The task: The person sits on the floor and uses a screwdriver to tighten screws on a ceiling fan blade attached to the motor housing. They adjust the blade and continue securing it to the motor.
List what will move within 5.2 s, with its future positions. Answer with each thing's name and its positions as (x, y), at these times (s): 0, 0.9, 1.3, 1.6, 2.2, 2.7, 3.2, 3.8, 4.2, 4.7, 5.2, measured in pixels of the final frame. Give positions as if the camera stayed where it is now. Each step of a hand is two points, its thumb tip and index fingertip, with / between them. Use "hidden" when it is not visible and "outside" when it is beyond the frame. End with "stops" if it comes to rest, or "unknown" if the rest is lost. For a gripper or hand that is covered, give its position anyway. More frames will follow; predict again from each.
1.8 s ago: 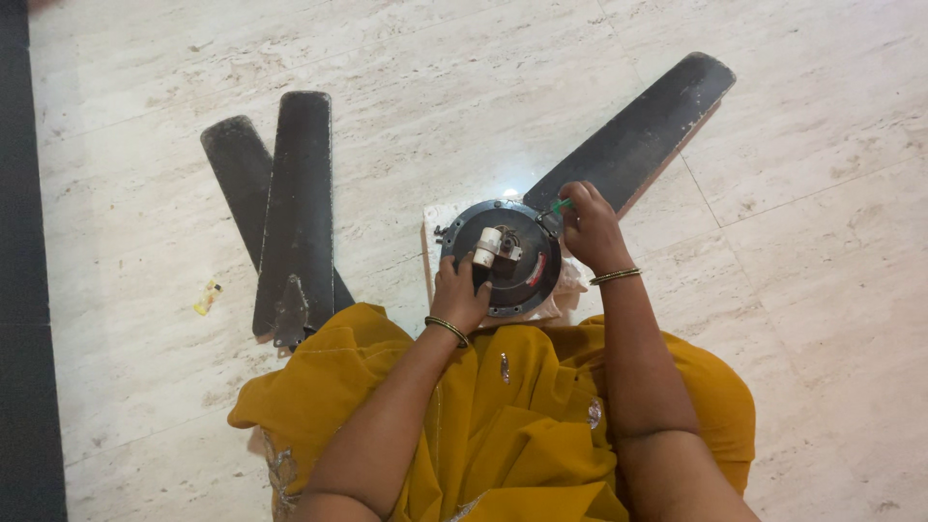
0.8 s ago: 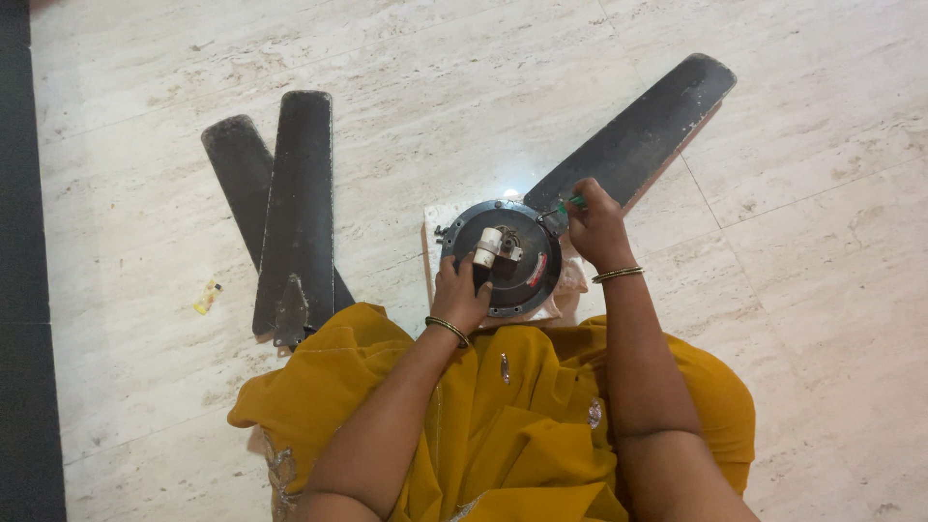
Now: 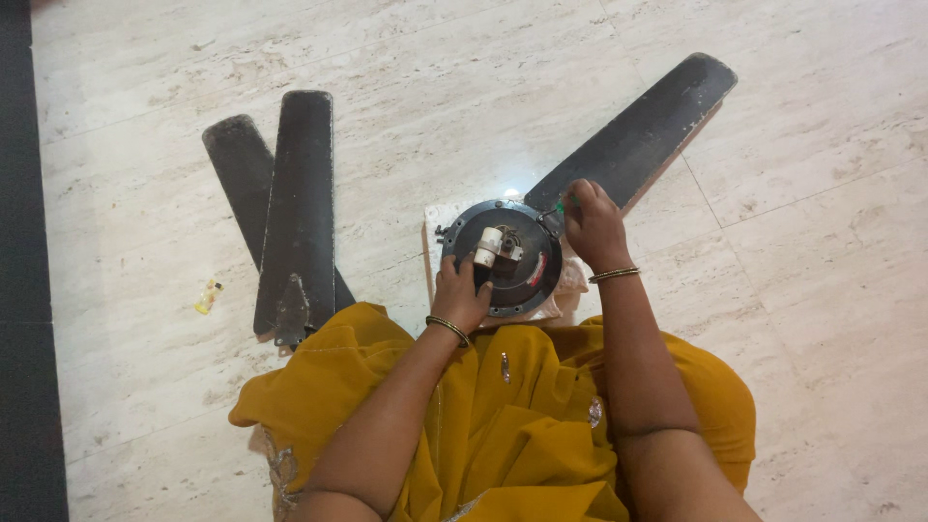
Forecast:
green-handled screwdriver: (564, 206) (589, 204) (615, 195) (610, 188) (596, 202) (586, 203) (572, 202) (573, 200) (569, 197) (565, 199) (560, 205)
left hand: (489, 287)/(469, 254) (493, 288)/(472, 255) (495, 288)/(475, 256) (496, 289)/(475, 256) (496, 288)/(472, 250) (496, 288)/(481, 243) (500, 286)/(484, 242) stops
right hand: (566, 198)/(573, 193) (606, 211)/(598, 190) (595, 213)/(608, 174) (589, 194)/(607, 166) (587, 195)/(600, 175) (581, 198)/(591, 174) (571, 201)/(581, 187) (573, 194)/(584, 183) (568, 196)/(576, 183) (569, 186)/(575, 174) (565, 204)/(567, 195)

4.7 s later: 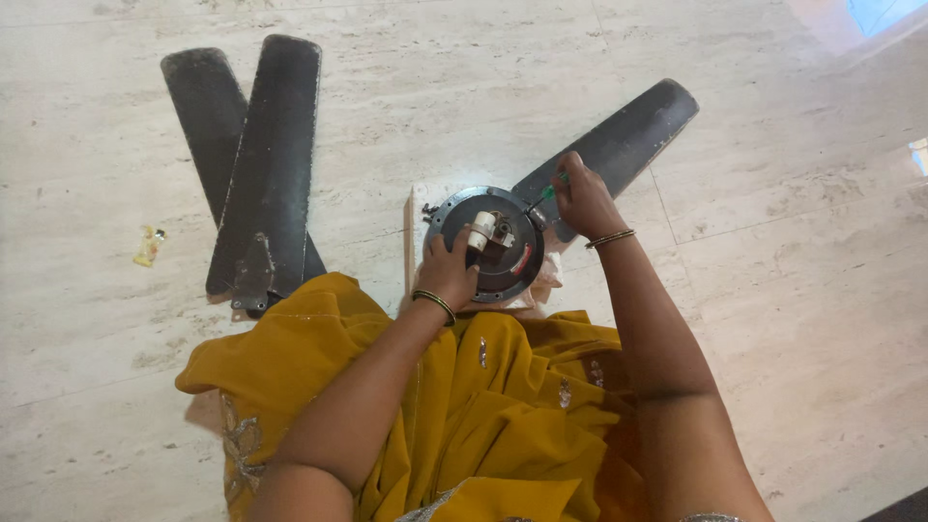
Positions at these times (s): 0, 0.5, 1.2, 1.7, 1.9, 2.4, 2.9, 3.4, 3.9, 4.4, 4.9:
green-handled screwdriver: (550, 191) (548, 195) (551, 195) (555, 194) (556, 199) (557, 199) (556, 199) (557, 198) (553, 209) (562, 208) (570, 200)
right hand: (556, 179)/(564, 170) (553, 196)/(557, 187) (559, 186)/(563, 180) (553, 205)/(560, 184) (559, 187)/(573, 184) (570, 200)/(562, 191) (557, 194)/(565, 187) (554, 207)/(560, 190) (567, 210)/(551, 205) (575, 210)/(562, 201) (572, 205)/(574, 195)

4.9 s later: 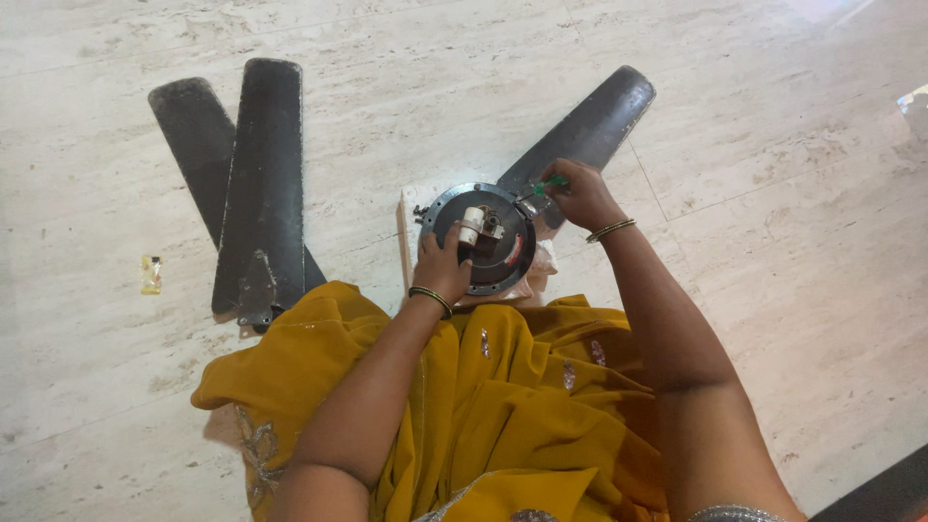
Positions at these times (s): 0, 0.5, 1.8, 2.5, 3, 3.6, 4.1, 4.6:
green-handled screwdriver: (542, 186) (534, 187) (541, 237) (540, 240) hidden hidden hidden hidden
right hand: (545, 190)/(546, 180) (548, 192)/(535, 192) (511, 199)/(508, 192) (513, 201)/(514, 195) (509, 197)/(519, 201) (515, 204)/(513, 201) stops

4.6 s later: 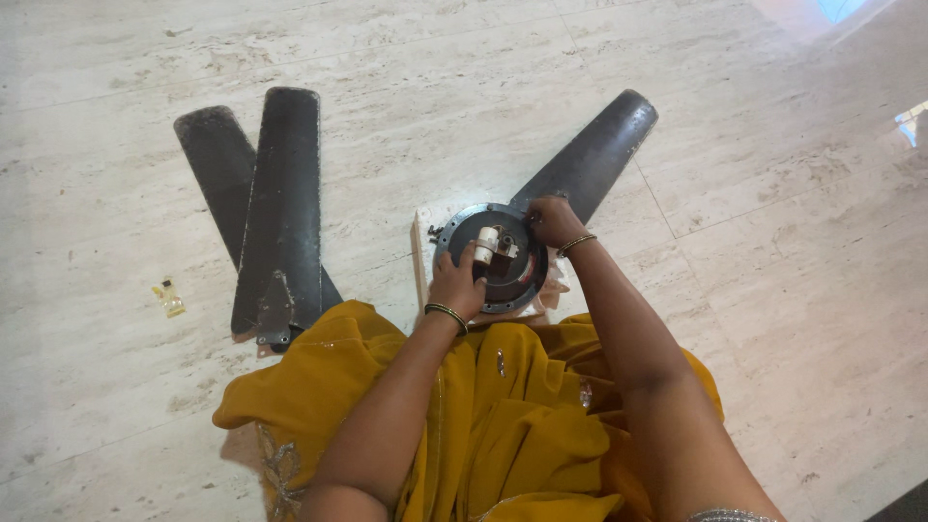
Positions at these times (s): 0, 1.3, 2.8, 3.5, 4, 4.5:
green-handled screwdriver: hidden hidden (570, 325) (555, 272) (585, 296) (523, 378)
dark fan blade: (590, 160) (590, 160) (590, 160) (580, 172) (598, 144) (424, 233)
left hand: (483, 282)/(470, 240) (437, 294)/(446, 284) (406, 251)/(404, 246) (401, 254)/(399, 248) (427, 249)/(423, 238) (416, 337)/(409, 311)
right hand: (532, 223)/(530, 218) (494, 330)/(493, 321) (558, 270)/(556, 270) (562, 228)/(569, 234) (597, 248)/(595, 240) (491, 330)/(481, 332)

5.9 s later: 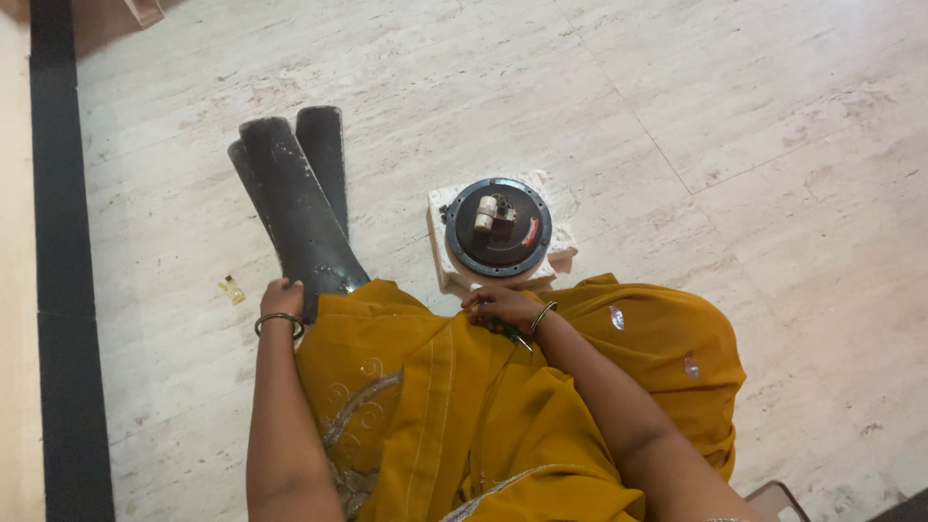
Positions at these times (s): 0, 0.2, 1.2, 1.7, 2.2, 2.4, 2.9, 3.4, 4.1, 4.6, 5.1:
green-handled screwdriver: (509, 331) (507, 335) (508, 342) (507, 361) (589, 297) (593, 293) (589, 291) (584, 291) (594, 290) (678, 274) (681, 273)
dark fan blade: (297, 210) (287, 213) (287, 213) (287, 213) (287, 213) (287, 213) (299, 213) (305, 176) (638, 191) (728, 198) (726, 208)
left hand: (304, 278)/(289, 277) (358, 275)/(358, 267) outside unknown
right hand: (473, 312)/(466, 307) (471, 314)/(463, 309) (473, 316)/(468, 311) (463, 327)/(457, 317) (586, 253)/(586, 247) (591, 251)/(591, 245) (571, 257)/(567, 253) (566, 256)/(562, 253) (588, 244)/(588, 243) (715, 222)/(711, 236) (711, 223)/(706, 235)

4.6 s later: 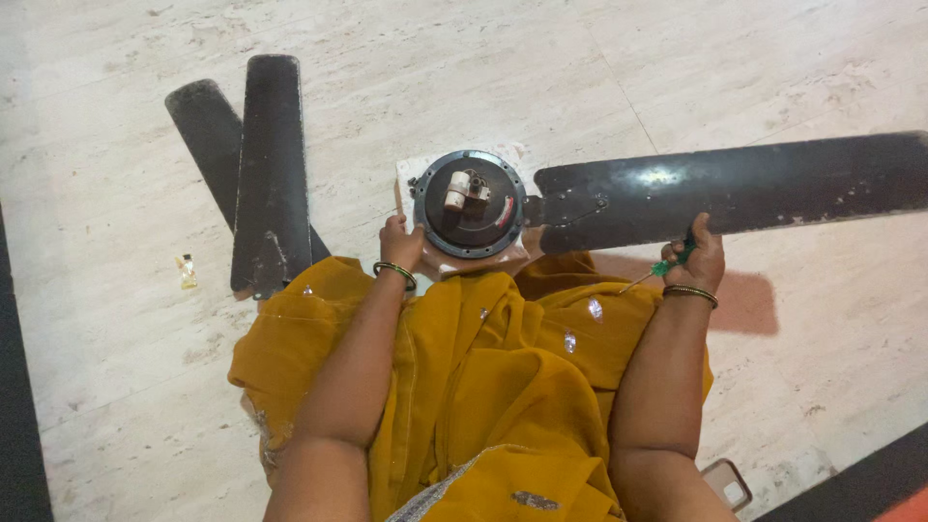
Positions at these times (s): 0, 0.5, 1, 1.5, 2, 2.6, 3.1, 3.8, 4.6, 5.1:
green-handled screwdriver: (661, 267) (665, 261) (665, 253) (659, 235) (659, 229) (654, 225) (653, 221) (643, 229) (657, 235) hidden
dark fan blade: (725, 188) (721, 195) (724, 188) (700, 175) (698, 163) (682, 159) (677, 156) (650, 173) (653, 158) (653, 158)
round fan motor housing: (470, 203) (475, 202) (477, 200) (479, 205) (480, 205) (482, 202) (478, 195) (480, 191) (494, 179) (494, 179)
white foam block: (467, 215) (472, 210) (473, 208) (475, 211) (479, 211) (482, 210) (479, 203) (481, 196) (488, 190) (488, 190)
left hand: (421, 225)/(401, 217) (444, 231)/(420, 218) (446, 236)/(408, 225) (449, 240)/(429, 210) (445, 236)/(427, 205) (439, 229)/(429, 195) (430, 214)/(424, 182) (434, 204)/(417, 180) (279, 231)/(281, 224) (319, 227)/(311, 225)
right hand: (707, 213)/(701, 228) (702, 209)/(696, 222) (704, 203)/(696, 215) (695, 182)/(686, 200) (692, 177)/(685, 191) (687, 172)/(680, 187) (685, 168)/(678, 183) (656, 181)/(655, 189) (663, 187)/(664, 185) (464, 321)/(456, 318)

